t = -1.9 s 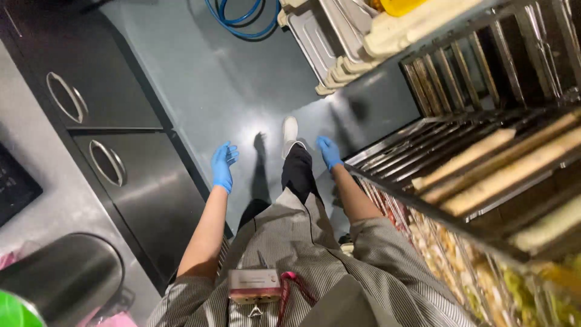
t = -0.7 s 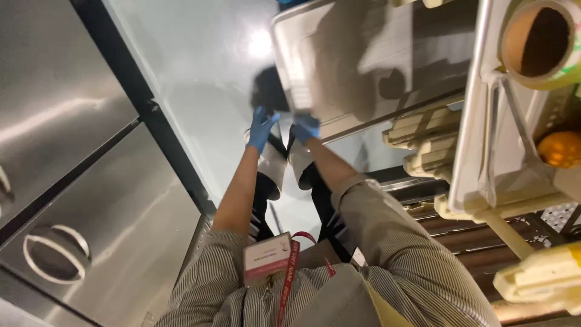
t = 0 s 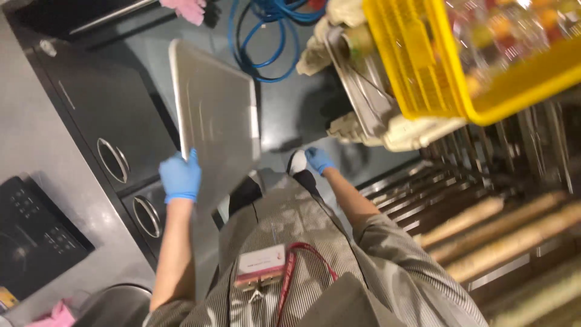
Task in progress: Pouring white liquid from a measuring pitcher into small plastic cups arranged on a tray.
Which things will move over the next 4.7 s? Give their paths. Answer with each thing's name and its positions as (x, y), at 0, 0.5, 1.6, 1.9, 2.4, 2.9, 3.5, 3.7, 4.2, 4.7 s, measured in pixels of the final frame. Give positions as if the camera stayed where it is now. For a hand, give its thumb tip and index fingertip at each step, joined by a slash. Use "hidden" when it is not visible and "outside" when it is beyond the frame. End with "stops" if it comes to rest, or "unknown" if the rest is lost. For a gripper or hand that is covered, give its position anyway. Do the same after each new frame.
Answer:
ribbed metal tray: (216, 118) (251, 259) outside outside outside outside outside outside outside outside
left hand: (194, 150)/(187, 160) (222, 222)/(214, 212) unknown
right hand: (304, 150)/(306, 151) (317, 228)/(313, 222) outside outside outside outside outside outside outside outside

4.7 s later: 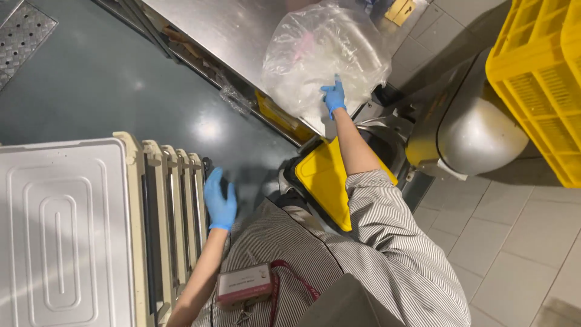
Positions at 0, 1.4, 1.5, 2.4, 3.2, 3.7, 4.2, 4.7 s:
clear plastic bag: (325, 62) (349, 31) (347, 44) (338, 46) (336, 44) (326, 35) (332, 45) (310, 64)
stacks of clear plastic cups: hidden hidden hidden (323, 51) (333, 62) (359, 28) (296, 81) (179, 232)
left hand: (232, 184)/(220, 169) (332, 26)/(328, 10) (323, 56)/(320, 37) (304, 42)/(301, 32) (313, 24)/(311, 19) (318, 44)/(316, 36) (296, 106)/(301, 98) (183, 247)/(190, 211)
right hand: (328, 86)/(328, 77) (357, 50)/(362, 39) (353, 53)/(358, 41) (320, 66)/(321, 37) (329, 84)/(337, 55) (364, 36)/(394, 16) (311, 104)/(324, 76) (321, 79)/(312, 57)

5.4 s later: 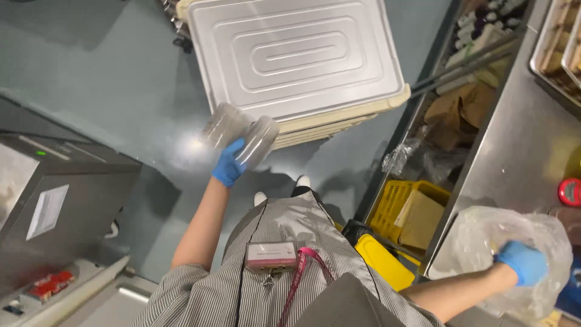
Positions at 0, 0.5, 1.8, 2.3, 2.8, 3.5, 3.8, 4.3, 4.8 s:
clear plastic bag: (499, 259) (470, 196) stops
stacks of clear plastic cups: (241, 136) (229, 98) (249, 73) stops
small clear plastic cup: hidden hidden hidden hidden hidden outside (154, 41) (209, 18) (216, 16)
small clear plastic cup: hidden hidden hidden hidden hidden (2, 63) (174, 52) (225, 27) (250, 15)
left hand: (241, 141)/(249, 128) (227, 102)/(232, 100) outside outside outside (16, 76)/(2, 68) (173, 69)/(167, 47) (210, 31)/(216, 30) (213, 23)/(213, 21)
right hand: (511, 230)/(516, 225) (262, 86)/(250, 63) (201, 63)/(212, 45) (131, 89)/(120, 71) (121, 108)/(115, 93) (45, 78)/(21, 57) (193, 57)/(191, 42) (242, 29)/(238, 22) (263, 12)/(261, 7)

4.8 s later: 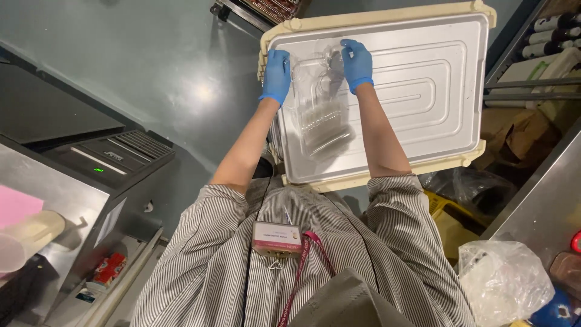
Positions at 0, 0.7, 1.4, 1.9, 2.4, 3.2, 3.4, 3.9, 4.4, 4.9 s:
stacks of clear plastic cups: (324, 129) (324, 129) (317, 139) (324, 143) (331, 167) (326, 160) (324, 159) (311, 150) (309, 157) (306, 165)
small clear plastic cup: (300, 68) (300, 51) (302, 71) stops
small clear plastic cup: (334, 62) (318, 54) stops
small clear plastic cup: hidden hidden hidden hidden hidden hidden hidden (351, 85) (338, 47) (338, 47)
small clear plastic cup: hidden hidden hidden hidden hidden hidden hidden hidden (361, 35) (392, 52)
left hand: (286, 58)/(286, 55) (297, 59)/(279, 39) (325, 150)/(283, 143) (343, 172)/(330, 138) (332, 186)/(343, 157) (314, 154)/(314, 131) (298, 147)/(306, 139) (280, 144)/(296, 132) (278, 150)/(295, 138) (276, 161)/(299, 144)
right hand: (346, 49)/(344, 42) (346, 57)/(351, 58) (345, 150)/(339, 132) (338, 151)/(333, 135) (336, 141)/(329, 143) (337, 145)/(332, 133) (341, 141)/(343, 134) (360, 76)/(357, 68) (368, 26)/(367, 19) (394, 40)/(404, 25)

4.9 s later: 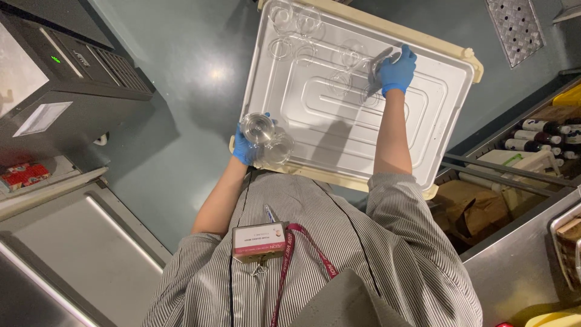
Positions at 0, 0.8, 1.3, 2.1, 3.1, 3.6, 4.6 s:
stacks of clear plastic cups: (266, 138) (267, 142) (272, 134) (276, 133) (294, 125) (286, 131) (305, 130)
small clear plastic cup: (381, 66) (347, 36) (353, 39) stops
small clear plastic cup: hidden hidden hidden (389, 69) (374, 47) stops
small clear plastic cup: hidden hidden hidden hidden hidden (394, 68) (399, 56)
left hand: (238, 118)/(267, 114) (237, 119)/(267, 116) (249, 115)/(268, 112) (249, 109)/(275, 108) (271, 104)/(295, 104) (260, 111)/(284, 110) (287, 107)/(307, 107)
right hand: (386, 55)/(399, 46) (345, 26)/(355, 24) (272, 119)/(275, 104) (399, 68)/(403, 61) (317, 106)/(321, 104) (416, 66)/(420, 65) (326, 114)/(332, 104)

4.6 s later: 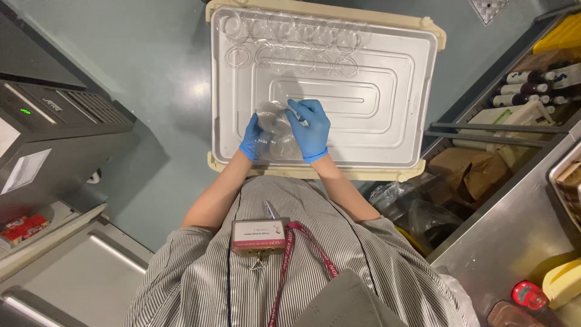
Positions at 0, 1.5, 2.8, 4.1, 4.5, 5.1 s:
stacks of clear plastic cups: (275, 130) (270, 132) (275, 135) (261, 150) (249, 149) (205, 165)
left hand: (256, 111)/(276, 106) (246, 116)/(270, 112) (254, 117)/(276, 107) (232, 138)/(258, 121) (229, 133)/(250, 126) (194, 138)/(220, 132)
right hand: (287, 110)/(290, 99) (283, 115)/(287, 106) (283, 120)/(289, 109) (439, 44)/(448, 44) (256, 123)/(250, 107) (207, 147)/(206, 145)

